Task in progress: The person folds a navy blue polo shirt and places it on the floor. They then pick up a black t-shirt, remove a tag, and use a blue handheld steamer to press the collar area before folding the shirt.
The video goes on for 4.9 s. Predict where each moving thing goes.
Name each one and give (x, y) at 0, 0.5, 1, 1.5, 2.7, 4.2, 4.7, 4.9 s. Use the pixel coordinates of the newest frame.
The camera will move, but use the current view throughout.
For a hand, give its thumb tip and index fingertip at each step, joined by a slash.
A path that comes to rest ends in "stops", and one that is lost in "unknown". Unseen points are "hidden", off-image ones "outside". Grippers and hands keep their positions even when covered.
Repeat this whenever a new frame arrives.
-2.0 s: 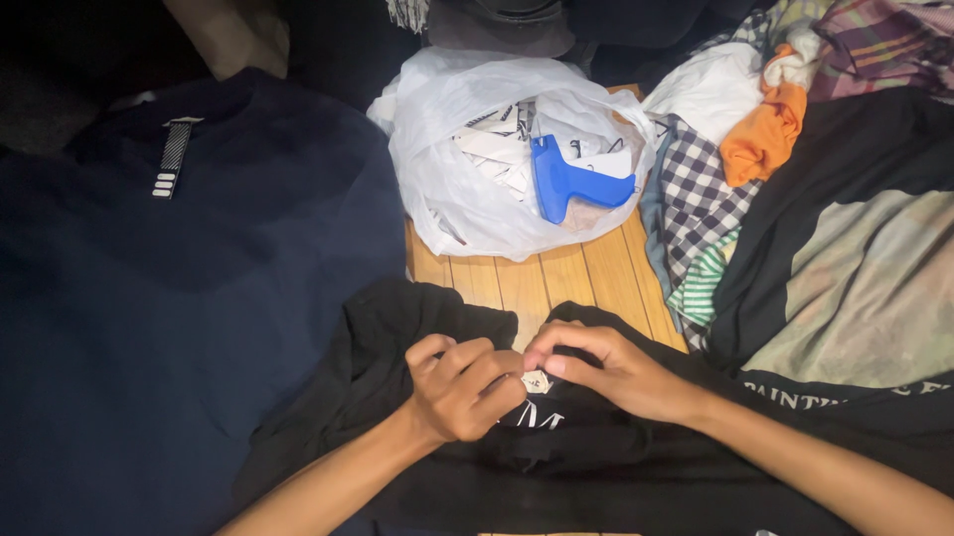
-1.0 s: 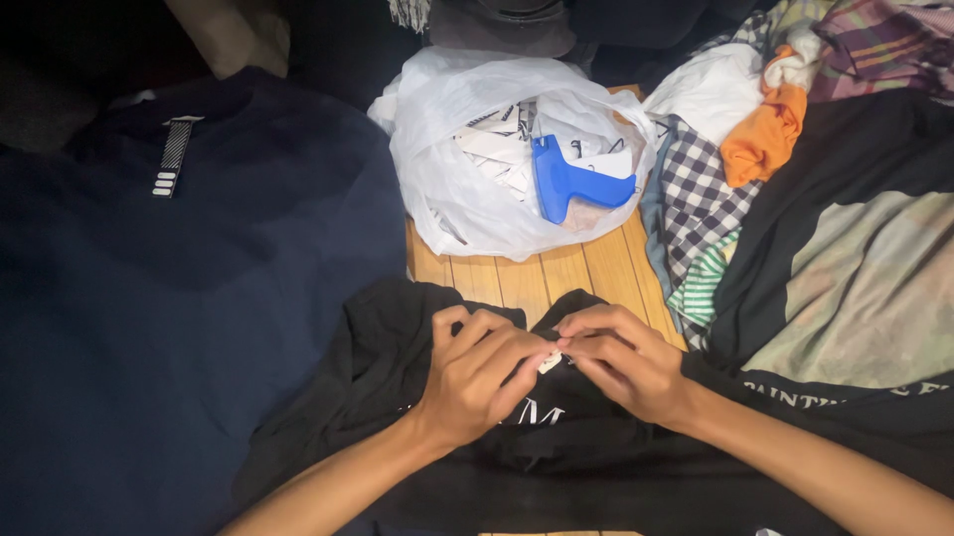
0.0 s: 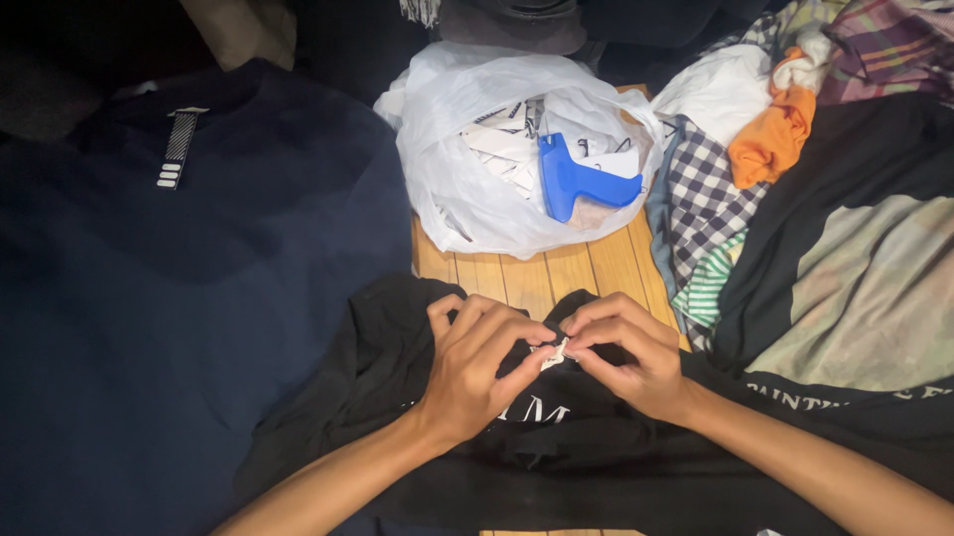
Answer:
left hand: (555, 344)/(546, 339) (544, 336)/(538, 348) (529, 336)/(527, 349) (536, 331)/(527, 355) (541, 338)/(532, 360) (550, 348)/(544, 346) (548, 347)/(539, 350) (542, 339)/(535, 344)
right hand: (566, 348)/(571, 343) (567, 352)/(563, 347) (566, 353)/(567, 348) (568, 352)/(569, 347) (569, 356)/(569, 347) (558, 365)/(560, 367) (562, 369)/(563, 374) (566, 367)/(561, 369)

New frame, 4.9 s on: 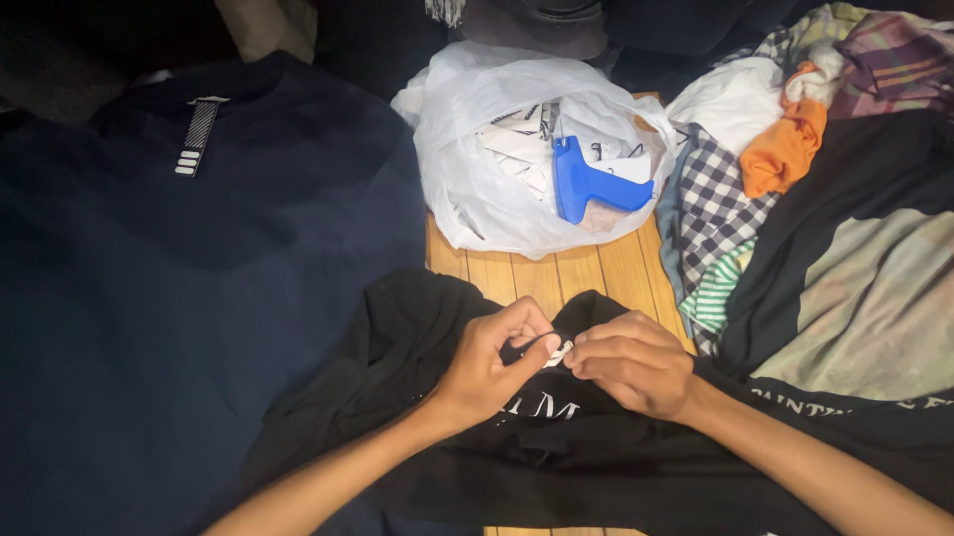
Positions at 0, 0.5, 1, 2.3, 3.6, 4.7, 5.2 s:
blue tagging gun: (589, 182) (589, 182) (589, 182) (589, 182) (577, 189) (595, 182) (755, 229)
black-and-white striped hang tag: hidden hidden hidden (519, 140) (515, 285) stops
left hand: (555, 339)/(547, 343) (555, 326)/(545, 338) (522, 308)/(510, 275) (488, 288)/(486, 277) (515, 292)/(505, 298) (512, 291)/(497, 302) (516, 298)/(501, 303)
right hand: (578, 366)/(572, 369) (584, 363)/(579, 363) (580, 281)/(579, 262) (518, 157)/(516, 121) (600, 192)/(593, 149) (609, 206)/(610, 156) (743, 258)/(766, 190)

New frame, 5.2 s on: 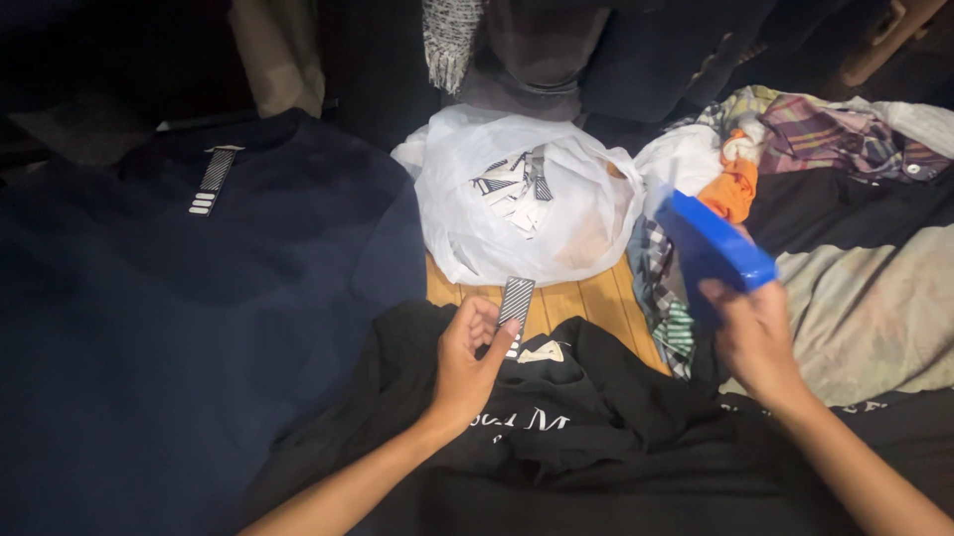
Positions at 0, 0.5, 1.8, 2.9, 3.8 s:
blue tagging gun: (715, 256) (645, 323) (620, 363) (640, 383) (647, 373)
black-and-white striped hang tag: (513, 314) (526, 323) (553, 362) (574, 366) (589, 354)
left hand: (516, 323)/(502, 328) (526, 336)/(511, 336) (558, 373)/(552, 356) (568, 380)/(561, 357) (547, 350)/(550, 347)
right hand: (708, 282)/(721, 226) (646, 330)/(609, 328) (603, 388)/(580, 370) (606, 393)/(589, 397) (619, 380)/(596, 398)

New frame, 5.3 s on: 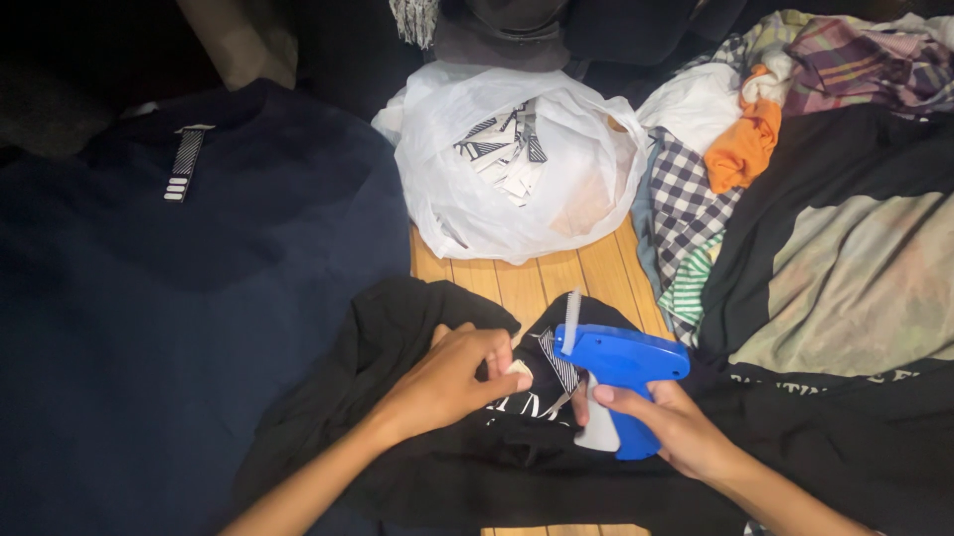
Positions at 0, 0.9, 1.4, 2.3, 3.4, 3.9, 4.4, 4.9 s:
black t-shirt with white Maison lettering: (534, 439) (525, 409) (518, 411) (505, 421) (516, 422) stops
blue tagging gun: (620, 374) (595, 319) (597, 349) (595, 360) (587, 373) (585, 366) (582, 363) (577, 370)
black-and-white striped hang tag: (559, 366) (540, 304) (541, 350) (536, 370) (525, 386) (526, 381) (518, 380) (514, 379)
left hand: (532, 380)/(495, 386) (502, 326)/(519, 324) (506, 331)/(511, 310) (504, 348)/(512, 321) (523, 362)/(519, 351) (522, 356)/(530, 336) (511, 345)/(513, 338) (512, 345)/(517, 336)
right hand: (595, 386)/(587, 407) (572, 326)/(555, 312) (577, 364)/(565, 367) (584, 366)/(555, 365) (558, 379)/(563, 404) (560, 374)/(585, 410) (562, 374)/(551, 380) (566, 394)/(567, 402)

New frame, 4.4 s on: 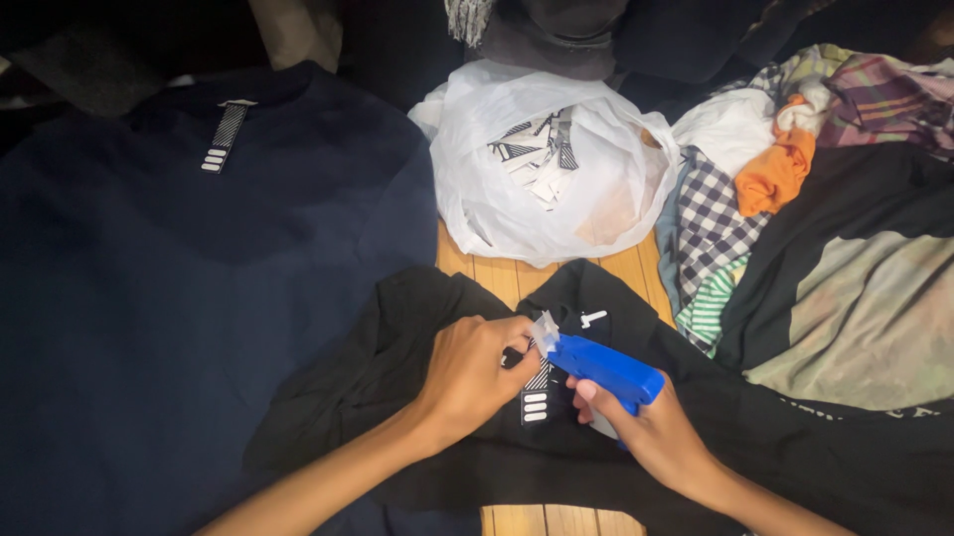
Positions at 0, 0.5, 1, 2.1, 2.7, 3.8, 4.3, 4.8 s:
blue tagging gun: (602, 374) (597, 380) (629, 396) (624, 326) (667, 303) (573, 164) (554, 184) (569, 196)
black-and-white striped hang tag: (537, 384) (533, 383) (523, 364) (528, 363) (528, 366) (503, 364) (510, 363) (545, 365)
left hand: (534, 348)/(536, 342) (533, 349)/(538, 341) (514, 335)/(515, 320) (515, 326)/(522, 325) (516, 328)/(524, 325) (512, 329)/(519, 329) (513, 330)/(518, 328) (495, 336)/(501, 301)
right hand: (583, 382)/(568, 387) (586, 402)/(584, 411) (616, 428)/(611, 405) (611, 347)/(627, 338) (625, 323)/(631, 307) (577, 185)/(573, 166) (564, 213)/(568, 174) (568, 275)/(568, 275)

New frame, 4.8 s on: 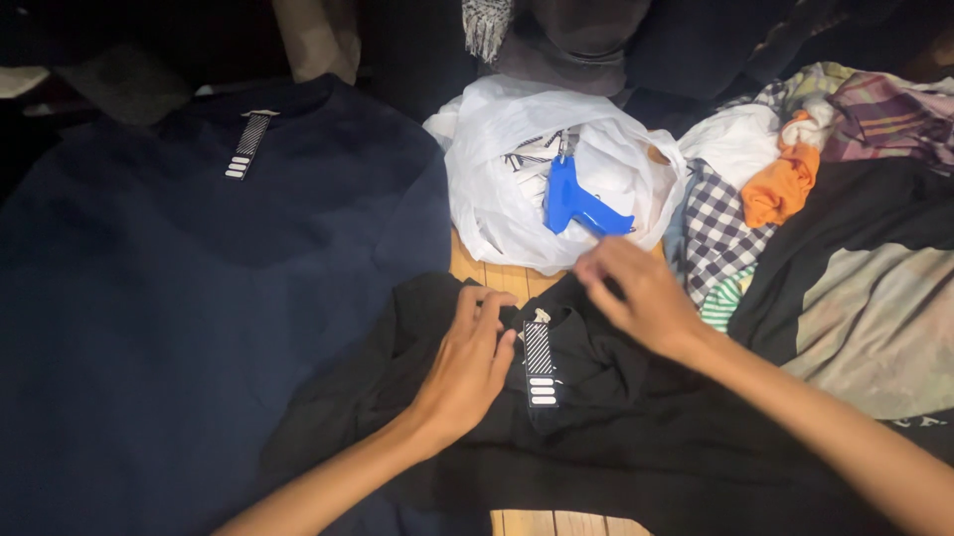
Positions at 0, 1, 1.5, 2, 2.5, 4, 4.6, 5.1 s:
black t-shirt with white Maison lettering: (541, 427) (554, 428) (553, 428) (538, 430) (550, 470) outside (96, 464) (223, 346)
black-and-white striped hang tag: (540, 363) (540, 363) (540, 363) (540, 363) (562, 426) (196, 498) hidden hidden
left hand: (509, 337)/(515, 303) (477, 329)/(496, 303) (460, 326)/(459, 307) (461, 453)/(431, 346) (457, 482)/(475, 418) (4, 504)/(62, 451) outside outside
right hand: (580, 279)/(580, 279) (634, 329)/(623, 312) (640, 401)/(646, 276) (640, 428)/(644, 339) (642, 453)/(695, 332) (389, 440)/(397, 358) (417, 207)/(408, 193) (439, 101)/(437, 110)

